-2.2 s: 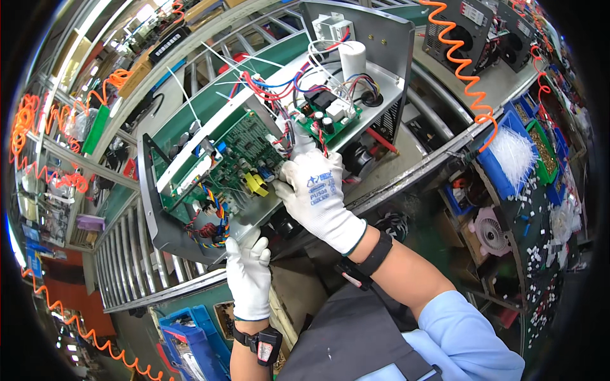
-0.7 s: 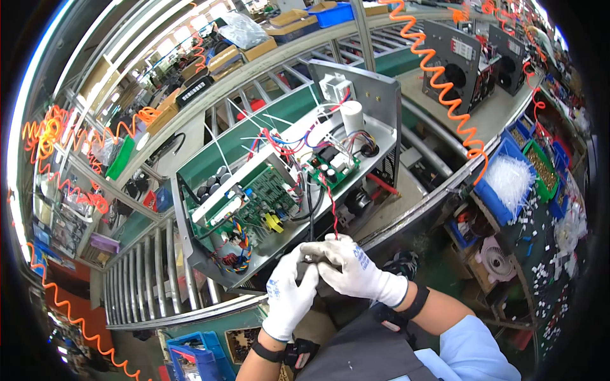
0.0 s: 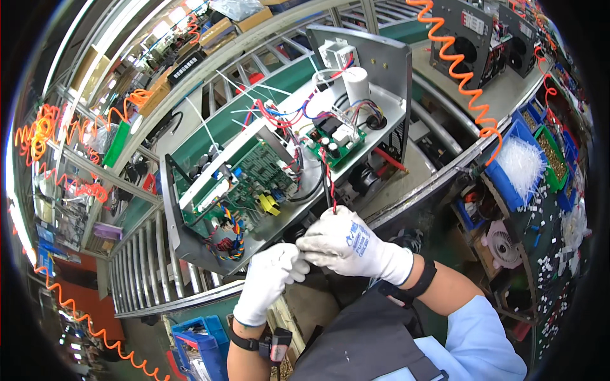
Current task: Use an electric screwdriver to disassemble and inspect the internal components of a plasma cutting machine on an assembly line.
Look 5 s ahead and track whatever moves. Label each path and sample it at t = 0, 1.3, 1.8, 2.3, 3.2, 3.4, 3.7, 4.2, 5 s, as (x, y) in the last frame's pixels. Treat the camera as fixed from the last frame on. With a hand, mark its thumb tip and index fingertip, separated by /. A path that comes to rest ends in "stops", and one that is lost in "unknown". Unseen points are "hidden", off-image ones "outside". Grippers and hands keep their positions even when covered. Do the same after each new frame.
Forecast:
black cable with connector: (310, 193) (324, 175) (313, 175) (307, 188) stops
left hand: (293, 250)/(301, 256) (253, 245)/(266, 231) (265, 241)/(275, 231) (268, 264)/(279, 253) (260, 268)/(250, 264) (256, 266)/(245, 262) (257, 264)/(249, 256) (248, 270)/(234, 256) (370, 288)/(352, 277)
right hand: (310, 258)/(303, 245) (286, 204)/(293, 198) (297, 200)/(304, 192) (341, 208)/(343, 196) (348, 212)/(362, 205) (354, 211)/(366, 201) (340, 220)/(343, 220) (382, 264)/(374, 237) (500, 146)/(501, 144)

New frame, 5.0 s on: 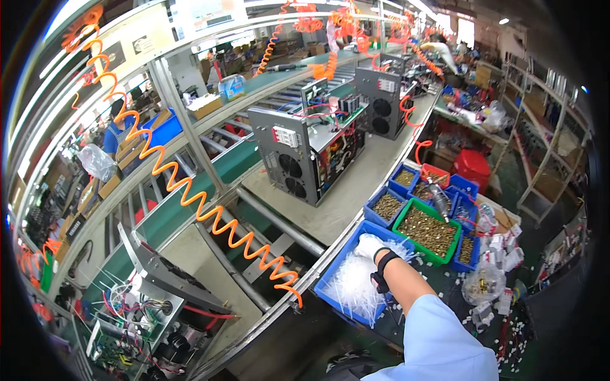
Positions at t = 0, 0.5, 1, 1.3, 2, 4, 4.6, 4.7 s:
white cable ties: (362, 251) (365, 234) (328, 324) outside (221, 372) (163, 314) (161, 310) (163, 309)
left hand: outside outside (278, 373)/(260, 342) outside outside/(230, 380) (167, 314)/(174, 315) (154, 310)/(163, 312) (157, 311)/(165, 314)
right hand: (356, 249)/(360, 243) (362, 230)/(362, 230) (329, 313)/(327, 312) outside (212, 356)/(207, 352) (166, 305)/(164, 298) (167, 300)/(163, 296) (166, 300)/(163, 296)

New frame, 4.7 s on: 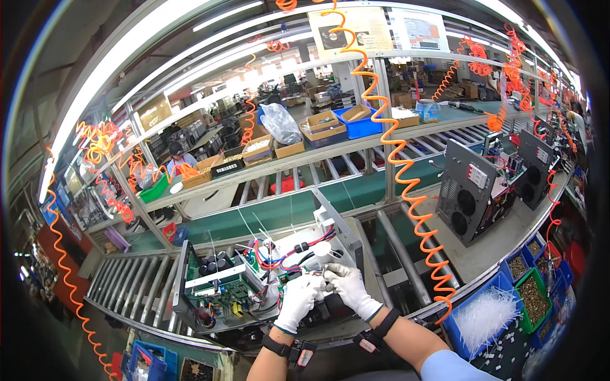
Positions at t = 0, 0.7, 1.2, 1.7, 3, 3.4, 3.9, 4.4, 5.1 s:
white cable ties: (319, 280) (321, 279) (325, 274) (325, 276) (334, 280) (340, 279) (326, 359) (310, 362) (270, 324)
left hand: (319, 280)/(323, 286) (322, 280)/(324, 287) (326, 273)/(318, 270) (325, 277)/(326, 276) (334, 286)/(327, 263) (347, 289)/(348, 286) (332, 368)/(339, 368) (313, 354)/(321, 345) (272, 330)/(277, 325)
right hand: (324, 273)/(322, 268) (322, 274)/(318, 271) (323, 278)/(320, 272) (321, 279)/(318, 272) (323, 284)/(319, 267) (327, 276)/(325, 266) (329, 357)/(322, 352) (323, 339)/(316, 336) (281, 318)/(279, 305)

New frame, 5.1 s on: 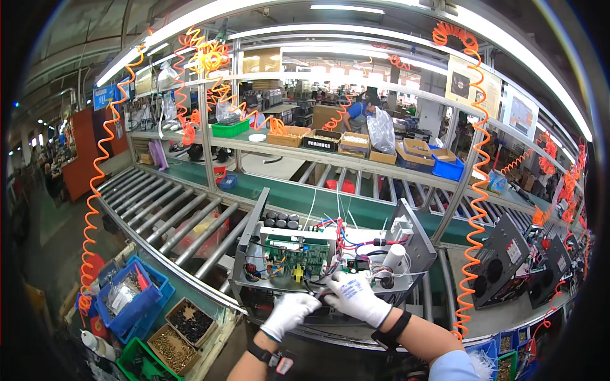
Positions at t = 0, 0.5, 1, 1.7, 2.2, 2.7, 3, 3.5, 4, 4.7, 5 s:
white cable ties: (313, 300) (285, 304) (323, 313) (319, 311) (327, 310) (319, 297) (325, 296) (334, 296) stops
black cable with connector: (318, 283) (316, 285) (317, 282) (328, 285) (323, 283) (323, 286) (322, 286) (320, 284) (320, 286) (332, 285) (329, 281)
red and black twisted wire: (326, 291) (323, 281) (329, 275) (333, 278) (331, 276) (333, 286) (333, 290) (340, 286) (337, 287) (343, 281) (343, 281)
left hand: (312, 307)/(317, 304) (306, 292)/(302, 290) (325, 297)/(328, 297) (326, 293)/(327, 296) (328, 291)/(333, 296) (326, 299)/(328, 300) (326, 300)/(327, 301) (333, 300)/(334, 293) (331, 303)/(330, 299) (331, 295)/(322, 294) (333, 286)/(338, 296)
right hand: (328, 298)/(332, 285) (324, 293)/(326, 283) (325, 290)/(323, 284) (338, 283)/(335, 279) (332, 283)/(334, 279) (339, 292)/(338, 286) (339, 297)/(338, 291) (339, 300)/(335, 296) (339, 292)/(337, 288) (339, 319)/(336, 314) (345, 299)/(339, 299)

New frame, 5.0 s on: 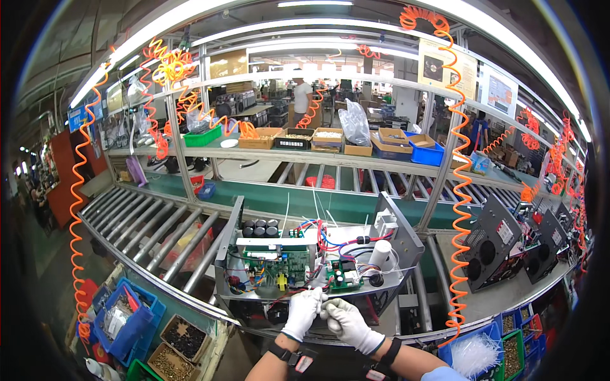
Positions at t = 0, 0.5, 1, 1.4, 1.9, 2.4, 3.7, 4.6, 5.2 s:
white cable ties: (321, 304) (292, 331) hidden hidden hidden hidden hidden hidden hidden
single white cable tie: hidden hidden (311, 232) (270, 245) (248, 250) (253, 241) (251, 242) (251, 248) (254, 259)
left hand: (319, 290)/(325, 299) (295, 333)/(305, 329) (250, 286)/(248, 284) (246, 283)/(248, 283) (240, 263)/(244, 255) (248, 249)/(240, 229) (247, 247)/(244, 236) (262, 279)/(264, 273) (260, 270)/(272, 269)
right hand: (333, 302)/(327, 302) (299, 326)/(295, 320) (310, 230)/(311, 231) (271, 244)/(273, 243) (251, 251)/(256, 255) (260, 244)/(260, 254) (255, 248)/(256, 256) (256, 239)/(255, 246) (252, 244)/(251, 248)

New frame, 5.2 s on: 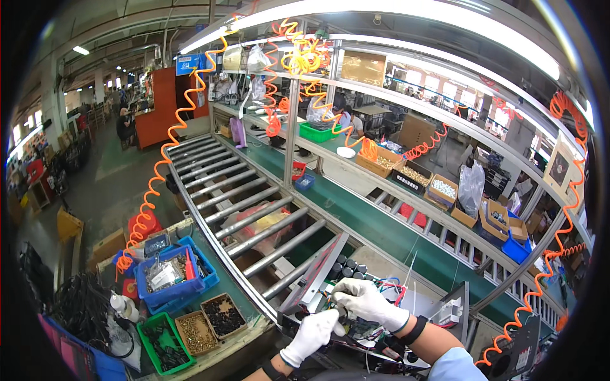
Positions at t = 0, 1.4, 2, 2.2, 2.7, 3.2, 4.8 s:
single white cable tie: (333, 303) (330, 287) stops
small black plastic part: hidden hidden hidden (166, 349) (192, 332) (321, 321) (320, 313)
left hand: (332, 316)/(342, 315) (288, 351)/(291, 349) (163, 357)/(163, 356) (172, 355)/(168, 349) (203, 339)/(199, 335) (319, 320)/(329, 314) (317, 321)/(327, 324)
right hand: (338, 292)/(335, 294) (354, 322)/(346, 319) (342, 316)/(337, 297) (339, 320)/(342, 310) (356, 307)/(353, 294) (358, 321)/(354, 316) (337, 314)/(331, 308)

